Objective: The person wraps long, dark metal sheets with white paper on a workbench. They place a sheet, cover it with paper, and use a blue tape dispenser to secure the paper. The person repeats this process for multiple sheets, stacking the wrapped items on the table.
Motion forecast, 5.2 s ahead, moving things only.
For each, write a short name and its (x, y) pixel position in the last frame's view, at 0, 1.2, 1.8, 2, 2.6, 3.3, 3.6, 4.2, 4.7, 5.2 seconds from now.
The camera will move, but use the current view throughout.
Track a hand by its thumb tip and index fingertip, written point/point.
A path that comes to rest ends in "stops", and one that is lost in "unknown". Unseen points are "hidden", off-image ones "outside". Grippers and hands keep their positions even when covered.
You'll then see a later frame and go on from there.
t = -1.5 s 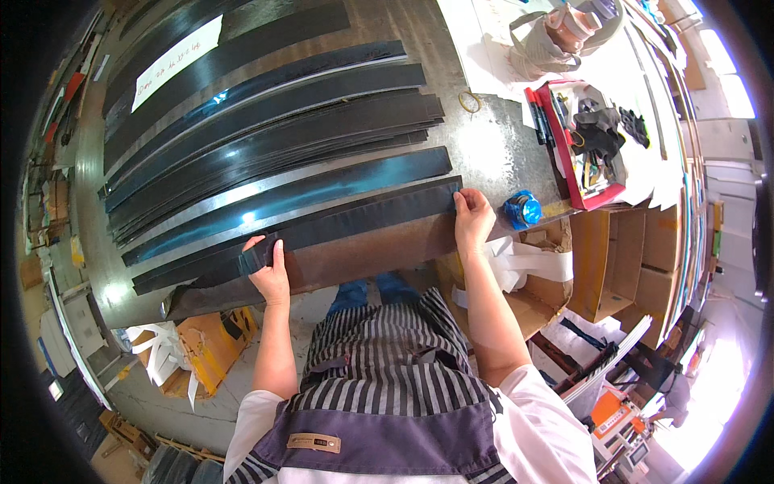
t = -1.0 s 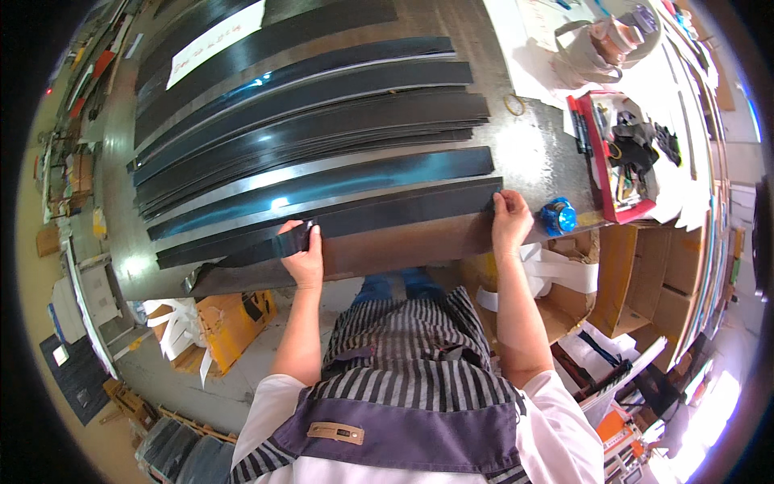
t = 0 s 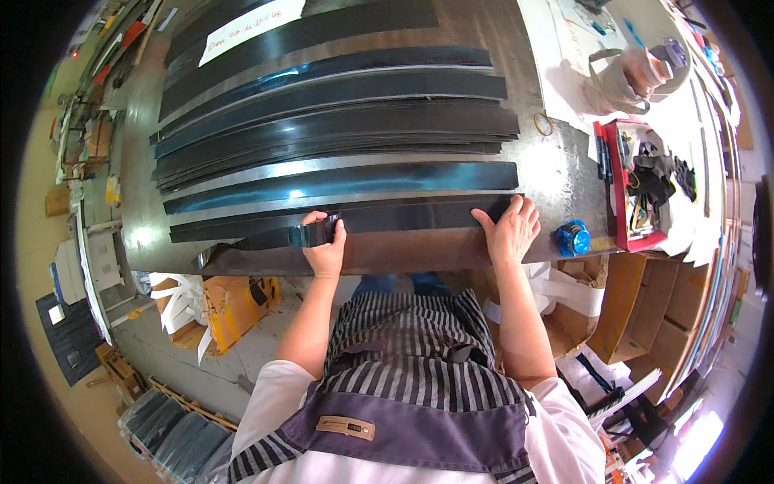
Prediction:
glossy dark strip: (360, 218) (281, 232) (266, 232) (265, 231) (265, 233) (247, 234) (242, 232) (245, 231) (252, 233) (282, 229)
left hand: (340, 221)/(324, 217) (229, 235)/(212, 228) (223, 236)/(188, 233) (225, 238)/(192, 229) (226, 237)/(192, 226) (217, 239)/(183, 232) (194, 240)/(163, 236) (194, 240)/(166, 236) (203, 235)/(189, 237) (226, 239)/(215, 224)
right hand: (476, 212)/(517, 199) (378, 238)/(386, 222) (387, 236)/(392, 220) (389, 236)/(394, 220) (392, 234)/(398, 219) (271, 250)/(260, 235) (274, 249)/(261, 234) (275, 248)/(263, 234) (272, 248)/(261, 234) (415, 205)/(423, 197)

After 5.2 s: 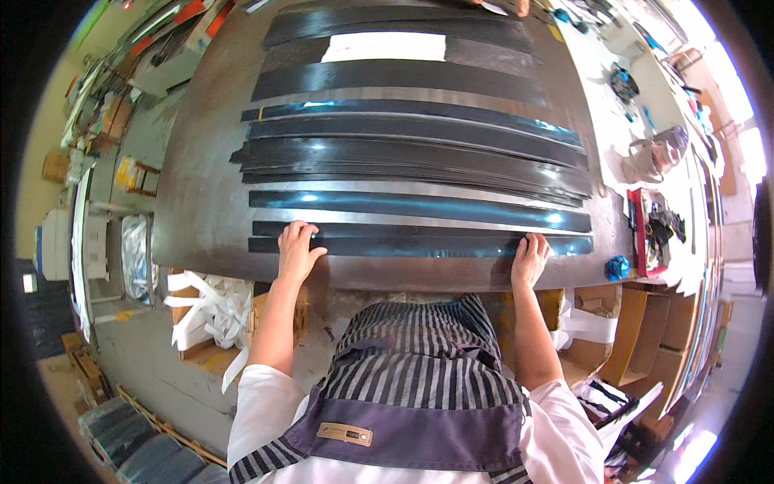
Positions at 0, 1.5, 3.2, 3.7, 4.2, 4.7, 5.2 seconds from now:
glossy dark strip: (417, 247) (476, 245) hidden hidden hidden hidden hidden
matte black strip: (409, 154) (450, 171) (423, 248) stops
dark adhesive strip: (414, 127) (414, 127) (414, 127) (423, 150) (470, 141) (390, 279) (417, 281)
white backing paper: hidden hidden hidden hidden hidden (494, 260) (440, 277)
left hand: (322, 251)/(314, 232) (509, 199)/(506, 177) (325, 251)/(297, 250) (484, 255)/(489, 243) (496, 151)/(521, 159) (220, 221)/(215, 217) (299, 260)/(276, 262)
right hand: (523, 241)/(529, 235) (569, 196)/(576, 189) (588, 232)/(595, 230) (575, 168)/(578, 172) (631, 195)/(634, 178) (585, 274)/(588, 266) (577, 284)/(583, 269)

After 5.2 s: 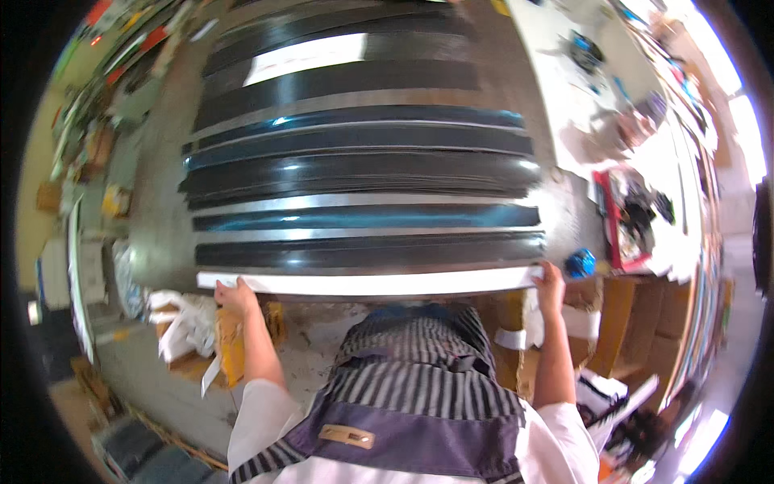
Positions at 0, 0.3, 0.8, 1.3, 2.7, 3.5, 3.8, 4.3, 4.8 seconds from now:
dark adhesive strip: (369, 284) (375, 285) (381, 282) (383, 281) (385, 282) (379, 281) (376, 281) (368, 278) (368, 270)
white backing paper: (369, 284) (377, 285) (405, 283) (413, 283) (418, 283) (415, 283) (411, 283) (408, 284) (361, 283)
blue tape-wrapped weight: (580, 263) (580, 263) (580, 263) (580, 263) (580, 263) (571, 264) (527, 273) stops
left hand: (242, 275)/(223, 279) (437, 300)/(446, 288) (506, 285)/(520, 279) (506, 286)/(522, 280) (514, 280)/(520, 274) (494, 289)/(502, 285) (495, 288)/(501, 283) (453, 286)/(460, 279) (347, 290)/(359, 282)
right hand: (537, 281)/(543, 263) (528, 281)/(535, 264) (524, 292)/(527, 280) (528, 284)/(529, 286) (528, 271)/(534, 272) (559, 270)/(578, 255) (516, 284)/(536, 261) (482, 333)/(477, 324) (420, 329)/(424, 310)

